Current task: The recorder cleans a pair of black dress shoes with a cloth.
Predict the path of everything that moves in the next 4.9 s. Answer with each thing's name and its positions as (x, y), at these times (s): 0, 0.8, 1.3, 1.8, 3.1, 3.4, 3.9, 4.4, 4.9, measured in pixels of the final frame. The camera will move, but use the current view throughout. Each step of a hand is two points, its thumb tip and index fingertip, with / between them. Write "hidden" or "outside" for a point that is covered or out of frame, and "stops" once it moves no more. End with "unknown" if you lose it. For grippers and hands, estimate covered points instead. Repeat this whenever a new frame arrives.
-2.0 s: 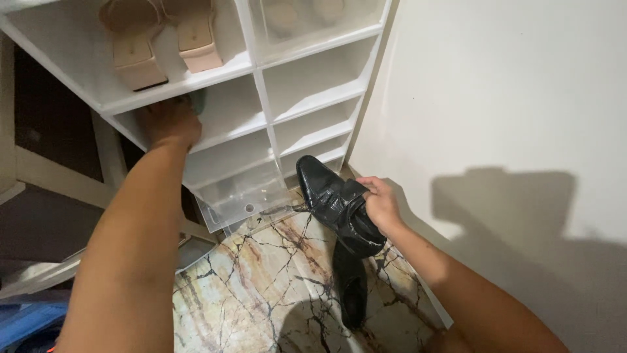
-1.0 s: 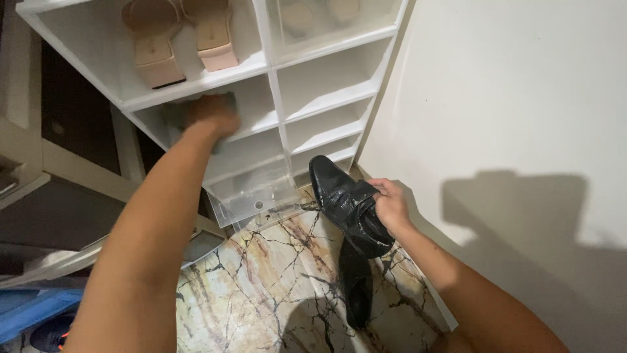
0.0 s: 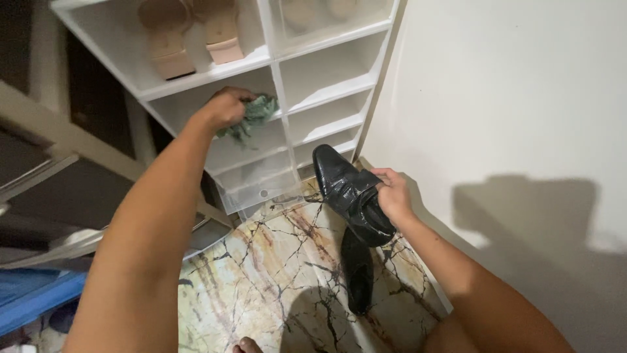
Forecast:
black dress shoe: (353, 195) (316, 194) (239, 177) (186, 136) (198, 101) (202, 100) (205, 98) (206, 96) (201, 112)
light green cloth: (251, 115) (314, 275) (259, 265) (216, 204) (244, 183) (242, 174) (244, 169) (247, 169) (257, 175)
left hand: (235, 110)/(253, 99) (317, 249)/(321, 217) (264, 235)/(256, 221) (212, 174)/(202, 154) (236, 153)/(202, 124) (232, 147)/(197, 120) (235, 145)/(197, 111) (240, 143)/(201, 107) (250, 156)/(222, 125)
right hand: (377, 184)/(371, 172) (343, 175)/(344, 161) (278, 157)/(279, 142) (236, 160)/(233, 149) (233, 130)/(239, 112) (228, 122)/(232, 105) (230, 117)/(229, 82) (235, 127)/(231, 88) (261, 147)/(257, 109)

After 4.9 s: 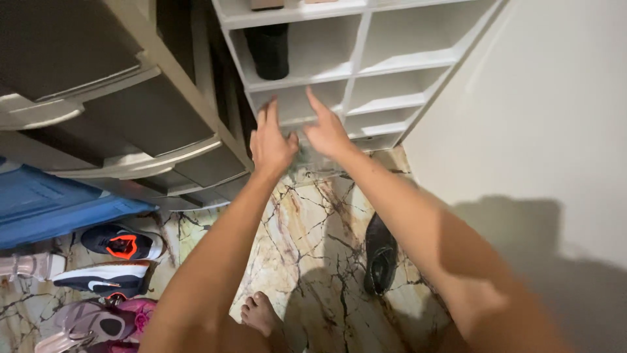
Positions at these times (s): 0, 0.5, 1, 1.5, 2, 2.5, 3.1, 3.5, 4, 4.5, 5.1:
black dress shoe: (380, 255) (380, 255) (367, 262) (370, 264) (366, 253) (373, 253) (375, 252) (374, 251) (373, 229) (362, 213) (363, 213)
light green cloth: (297, 157) (338, 222) (351, 271) (351, 276) (348, 276) (348, 274) (348, 280) (350, 276) (351, 279) (346, 277) (345, 272)
left hand: (294, 135)/(272, 95) (340, 211)/(338, 192) (353, 254)/(352, 242) (356, 263)/(354, 251) (354, 264)/(353, 253) (351, 265)/(351, 253) (354, 266)/(353, 253) (355, 265)/(354, 251) (366, 260)/(365, 242) (373, 251)/(360, 239) (368, 248)/(357, 235)
right hand: (307, 128)/(310, 85) (376, 232)/(370, 212) (372, 289)/(369, 284) (366, 287)/(379, 272) (375, 264)/(372, 265) (379, 265)/(376, 267) (380, 265)/(375, 263) (378, 266)/(374, 262) (375, 253)/(374, 251) (373, 247)/(374, 244) (372, 234)/(367, 231)

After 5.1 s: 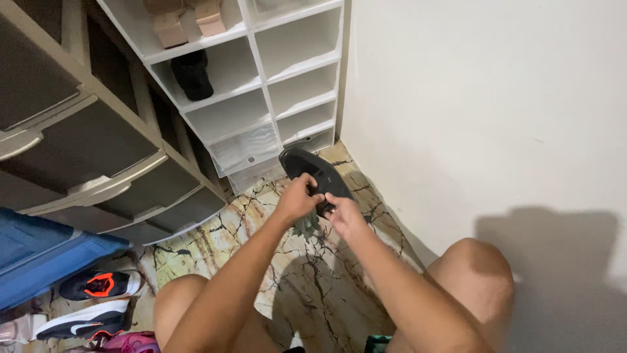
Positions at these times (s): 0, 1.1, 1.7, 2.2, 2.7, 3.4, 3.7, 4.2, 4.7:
black dress shoe: (318, 179) (335, 173) (333, 184) (334, 177) (334, 177) (338, 176) (348, 177) (350, 174) (337, 171)
light green cloth: (307, 222) (282, 163) (318, 167) (298, 157) (312, 154) (350, 160) (323, 161) (338, 156) (361, 172)
left hand: (320, 198)/(311, 190) (281, 173)/(279, 144) (308, 176)/(328, 163) (289, 176)/(304, 153) (301, 169)/(318, 160) (341, 187)/(358, 176) (332, 185)/(344, 166) (333, 174)/(347, 162) (366, 208)/(378, 197)
right hand: (327, 192)/(324, 193) (322, 189)/(328, 185) (318, 198)/(324, 198) (322, 191)/(334, 194) (322, 192)/(326, 187) (319, 192)/(325, 185) (333, 202)/(326, 203) (322, 197)/(323, 198) (336, 198)/(338, 190)

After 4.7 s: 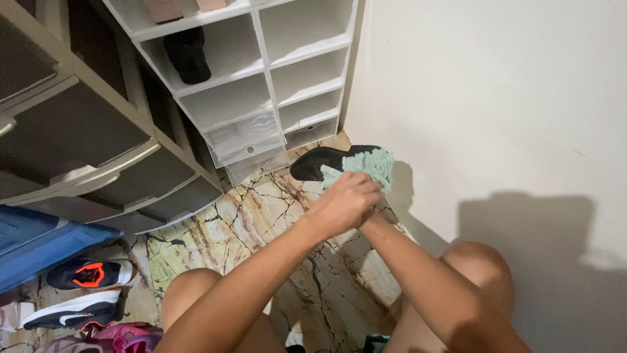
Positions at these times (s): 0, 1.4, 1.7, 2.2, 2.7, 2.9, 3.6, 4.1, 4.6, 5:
black dress shoe: (335, 163) (346, 166) (342, 160) (346, 161) (351, 167) (342, 161) (350, 164) (343, 157) (336, 157) (345, 159)
light green cloth: (362, 168) (329, 158) (363, 174) (359, 169) (346, 155) (365, 166) (336, 149) (313, 146) (293, 148) (321, 146)
left hand: (367, 206)/(381, 195) (326, 162)/(331, 153) (355, 198)/(365, 190) (350, 189)/(360, 176) (349, 183)/(353, 162) (355, 185)/(372, 175) (327, 163)/(337, 155) (305, 153)/(317, 144) (287, 157)/(300, 146) (315, 161)/(324, 151)
right hand: (334, 191)/(335, 183) (329, 196)/(327, 184) (318, 191)/(320, 180) (327, 188)/(325, 178) (321, 188)/(324, 186) (320, 187)/(319, 171) (325, 184)/(324, 177) (329, 176)/(335, 178) (334, 179)/(333, 175) (335, 178)/(335, 172)

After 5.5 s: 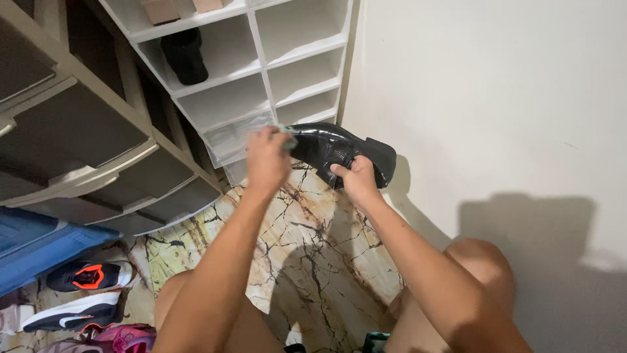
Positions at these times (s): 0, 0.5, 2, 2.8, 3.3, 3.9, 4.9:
black dress shoe: (336, 153) (336, 151) (339, 142) (337, 147) (330, 155) (337, 148) (335, 131)
light green cloth: (285, 138) (298, 132) (330, 161) (331, 169) (331, 161) (325, 157) (306, 145)
left hand: (282, 150)/(290, 142) (293, 156)/(307, 135) (331, 175)/(336, 155) (330, 179)/(333, 162) (332, 166)/(331, 154) (328, 164)/(328, 154) (310, 150)/(311, 138)
right hand: (332, 167)/(337, 161) (335, 164)/(340, 153) (348, 155)/(351, 151) (371, 135)/(340, 138) (364, 144)/(331, 150) (357, 139)/(341, 142) (358, 143)/(350, 137)

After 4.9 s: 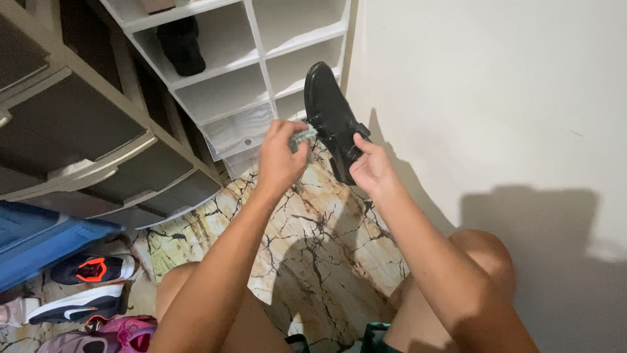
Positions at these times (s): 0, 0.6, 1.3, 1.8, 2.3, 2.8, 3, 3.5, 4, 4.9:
black dress shoe: (333, 123) (323, 146) (328, 142) (333, 143) (331, 137) (329, 143) (332, 143) (335, 143) (336, 138) (330, 149)
light green cloth: (303, 138) (309, 134) (307, 135) (312, 139) (308, 137) (277, 123) (285, 121) (283, 124) (321, 155) (317, 149)
left hand: (307, 144)/(307, 130) (311, 147)/(316, 137) (308, 147)/(313, 137) (312, 153)/(313, 139) (310, 148)/(310, 133) (279, 127)/(277, 111) (286, 131)/(287, 114) (284, 132)/(285, 117) (324, 164)/(326, 146) (322, 148)/(322, 136)
right hand: (356, 135)/(348, 129) (349, 140)/(340, 143) (359, 136)/(352, 134) (362, 135)/(351, 137) (362, 131)/(349, 133) (349, 141)/(350, 137) (354, 138)/(353, 134) (352, 138)/(356, 134) (352, 137)/(353, 136) (322, 157)/(334, 145)

